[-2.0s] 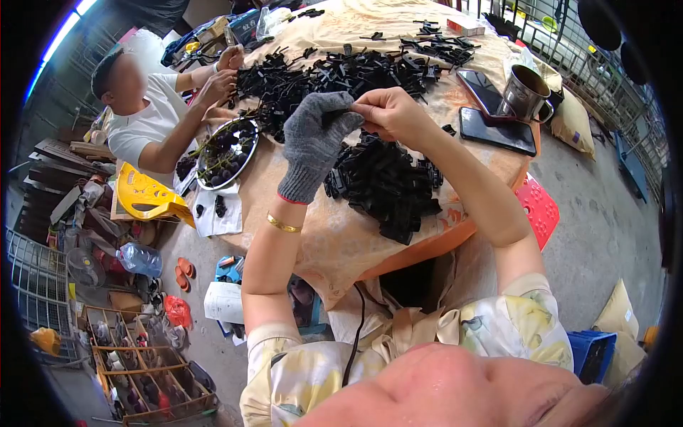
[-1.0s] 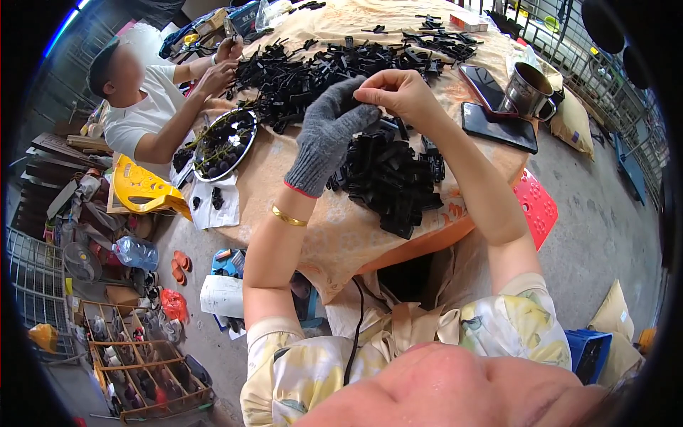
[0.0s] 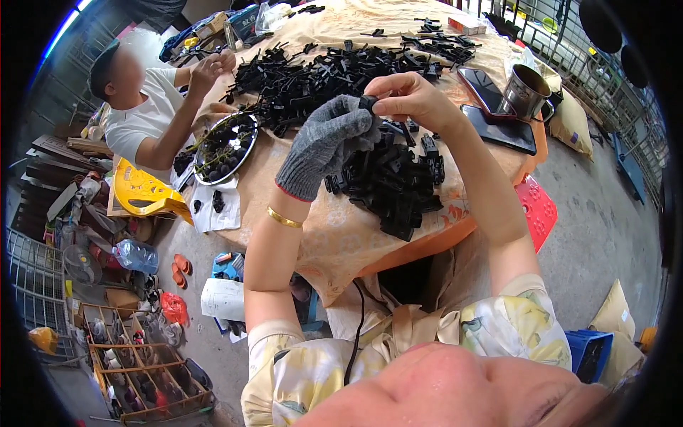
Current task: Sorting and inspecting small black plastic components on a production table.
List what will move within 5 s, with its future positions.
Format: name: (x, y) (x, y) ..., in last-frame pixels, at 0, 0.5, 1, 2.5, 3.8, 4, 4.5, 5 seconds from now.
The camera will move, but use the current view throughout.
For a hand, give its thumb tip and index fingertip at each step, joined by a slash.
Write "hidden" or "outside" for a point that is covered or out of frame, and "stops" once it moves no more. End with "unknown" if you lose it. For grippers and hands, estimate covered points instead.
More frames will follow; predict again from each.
black plastic component: (367, 105) (345, 101) (359, 102) (336, 98) (365, 106) (357, 100) (344, 105) hidden
left hand: (359, 113)/(368, 109) (355, 105)/(349, 86) (358, 109)/(358, 97) (356, 106)/(342, 81) (363, 115)/(365, 112) (359, 109)/(356, 105) (358, 107)/(351, 93) (377, 133)/(377, 114)
right hand: (374, 107)/(363, 100) (359, 97)/(359, 101) (371, 91)/(377, 93) (357, 91)/(350, 96) (369, 99)/(358, 98) (368, 89)/(359, 91) (361, 97)/(362, 104) (413, 73)/(420, 68)

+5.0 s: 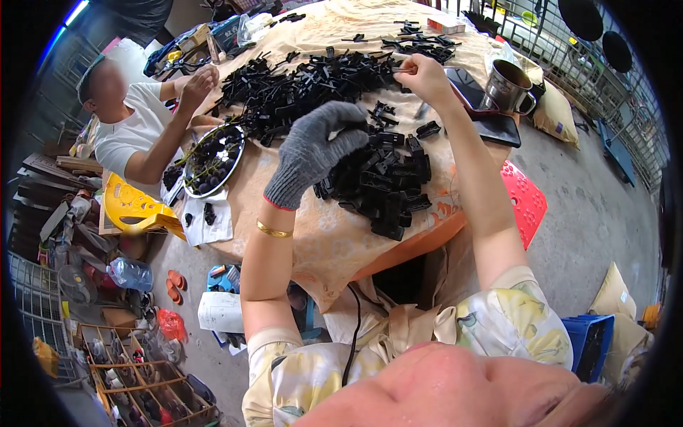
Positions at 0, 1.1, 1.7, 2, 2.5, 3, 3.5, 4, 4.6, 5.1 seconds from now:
black plastic component: hidden (332, 101) (333, 107) (324, 108) (328, 106) (328, 112) (341, 102) (349, 108) (328, 106) (331, 115)
left hand: (360, 136)/(359, 118) (337, 115)/(325, 90) (348, 120)/(338, 89) (344, 116)/(337, 92) (345, 115)/(336, 88) (341, 117)/(333, 98) (340, 110)/(323, 77) (327, 113)/(345, 103) (338, 113)/(333, 99) (341, 114)/(335, 103)
right hand: (392, 76)/(399, 71) (343, 116)/(337, 108) (340, 111)/(344, 105) (342, 100)/(340, 107) (340, 104)/(339, 109) (340, 105)/(338, 117) (341, 110)/(346, 97) (364, 96)/(361, 95) (345, 99)/(347, 104) (342, 103)/(346, 113)

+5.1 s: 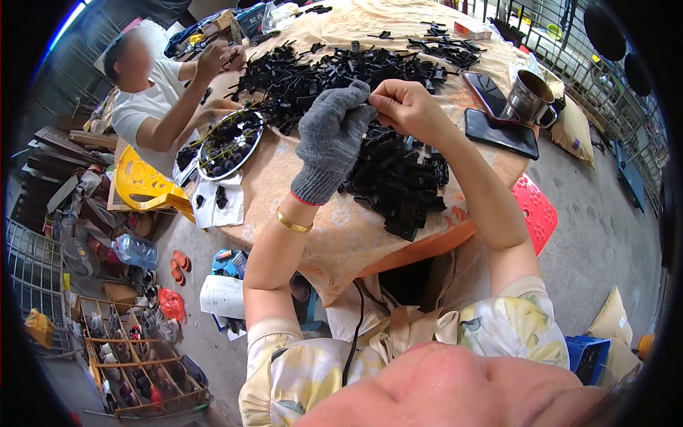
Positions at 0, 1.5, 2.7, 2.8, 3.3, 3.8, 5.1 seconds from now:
left hand: (368, 108)/(363, 96) (387, 130)/(398, 117) (379, 110)/(364, 75) (378, 110)/(366, 78) (369, 110)/(366, 84) (373, 107)/(366, 79) (369, 103)/(361, 92)
right hand: (369, 97)/(373, 107) (438, 88)/(450, 87) (372, 94)/(373, 105) (371, 92)/(370, 101) (368, 99)/(365, 107) (371, 97)/(366, 109) (377, 91)/(374, 95)

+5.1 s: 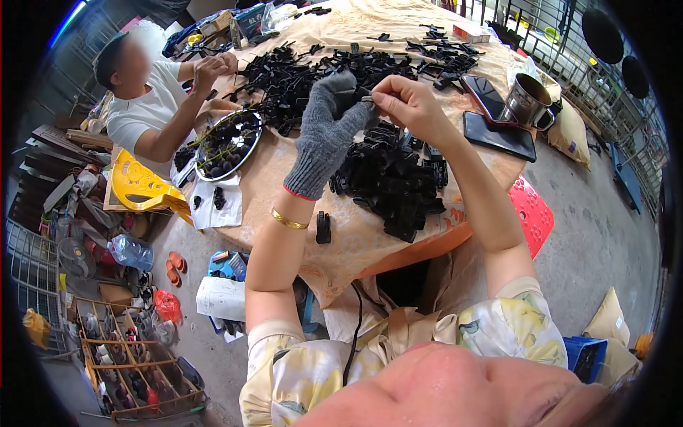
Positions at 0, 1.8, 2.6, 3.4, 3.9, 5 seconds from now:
black plastic component: (351, 98) (350, 98) (350, 111) (377, 118) (369, 106) hidden
left hand: (365, 106)/(358, 94) (367, 119)/(352, 78) (364, 112)/(356, 93) (366, 118)/(369, 115) (370, 117)/(367, 110) (365, 108)/(362, 97)
right hand: (374, 93)/(370, 97) (361, 114)/(371, 116) (363, 104)/(361, 114) (380, 101)/(372, 104) (373, 97)/(366, 96) (367, 101)/(368, 112)

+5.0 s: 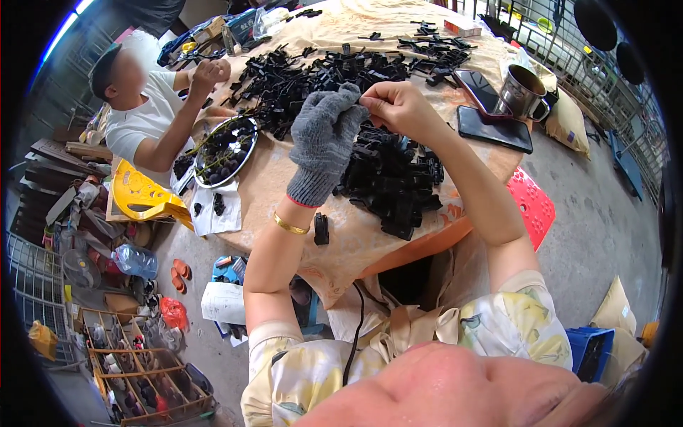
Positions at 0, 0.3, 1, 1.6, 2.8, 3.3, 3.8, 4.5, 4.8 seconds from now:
small metal blade: hidden (407, 64) (393, 59) (356, 89) (366, 90) (357, 96) (359, 104) (359, 94) (359, 90)
black plastic component: hidden hidden (374, 65) (342, 87) (353, 101) (345, 103) (347, 103) hidden hidden
left hand: (358, 109)/(355, 98) (356, 108)/(360, 96) (366, 112)/(340, 76) (346, 102)/(338, 76) (332, 96)/(338, 78) (361, 111)/(355, 85) (361, 112)/(355, 90) (373, 129)/(384, 112) (395, 153)/(396, 121)
right hand: (361, 101)/(362, 112) (403, 72)/(404, 64) (384, 67)/(391, 60) (359, 87)/(353, 88) (363, 98)/(365, 93) (363, 95)/(360, 106) (361, 103)/(361, 115) (433, 75)/(434, 74) (430, 80)/(429, 78)

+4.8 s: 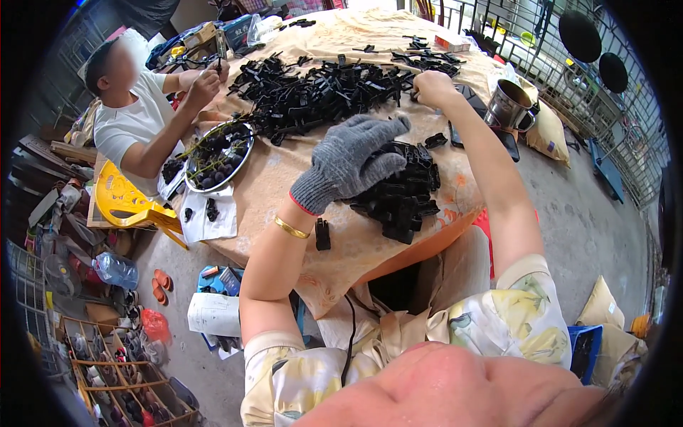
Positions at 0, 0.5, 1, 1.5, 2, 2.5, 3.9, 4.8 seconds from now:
small metal blade: (366, 97) (366, 92) (362, 98) (373, 99) (384, 101) (378, 105) hidden (376, 106)
black plastic component: hidden (353, 102) (349, 102) (357, 103) (366, 105) (359, 113) hidden hidden
left hand: (401, 158)/(404, 128) (371, 122)/(352, 83) (359, 112)/(351, 89) (360, 114)/(358, 103) (338, 98)/(344, 77) (374, 123)/(367, 90) (369, 130)/(375, 116) (345, 106)/(339, 79)
right hand: (426, 92)/(425, 90) (361, 99)/(361, 100) (368, 99)/(367, 102) (363, 107)/(365, 116) (376, 111)/(375, 103) (368, 113)/(370, 109) (429, 89)/(430, 88) (369, 116)/(363, 103)

